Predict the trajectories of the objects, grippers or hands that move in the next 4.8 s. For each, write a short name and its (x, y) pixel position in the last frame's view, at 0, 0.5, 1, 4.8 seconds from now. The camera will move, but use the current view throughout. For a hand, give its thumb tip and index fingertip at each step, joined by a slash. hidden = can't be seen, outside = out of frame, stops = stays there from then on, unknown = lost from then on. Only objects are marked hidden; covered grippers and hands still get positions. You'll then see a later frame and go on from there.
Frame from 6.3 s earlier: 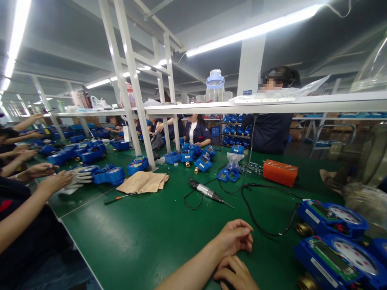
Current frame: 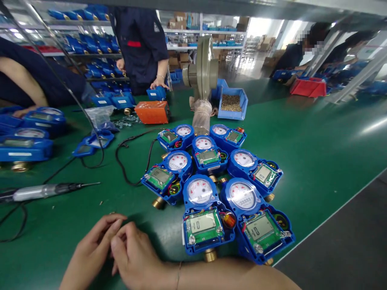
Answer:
left hand: (122, 222)/(124, 218) (115, 229)/(121, 225) (102, 248)/(111, 240) (49, 234)/(53, 229)
right hand: (114, 240)/(115, 241) (108, 248)/(109, 250) (94, 265)/(92, 270) (41, 233)/(64, 221)

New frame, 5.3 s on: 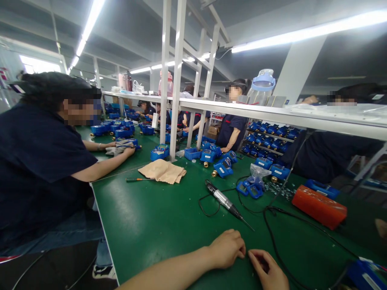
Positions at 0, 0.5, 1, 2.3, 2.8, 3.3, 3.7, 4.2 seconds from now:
right hand: (249, 254)/(248, 255) (250, 253)/(249, 255) (251, 253)/(250, 256) (255, 253)/(250, 252) (258, 256)/(254, 259) (255, 260)/(252, 265) stops

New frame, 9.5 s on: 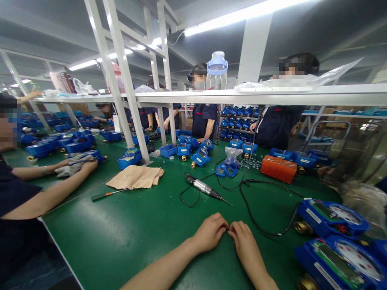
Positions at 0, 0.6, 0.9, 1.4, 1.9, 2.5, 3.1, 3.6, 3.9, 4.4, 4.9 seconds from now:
right hand: (230, 230)/(230, 235) (231, 231)/(231, 235) (232, 231)/(231, 234) (233, 230)/(232, 234) (232, 231)/(231, 233) (238, 232)/(230, 233) (239, 232)/(233, 233) (246, 237)/(234, 232) (244, 235)/(232, 232) (240, 233)/(229, 232) (239, 233)/(229, 232)

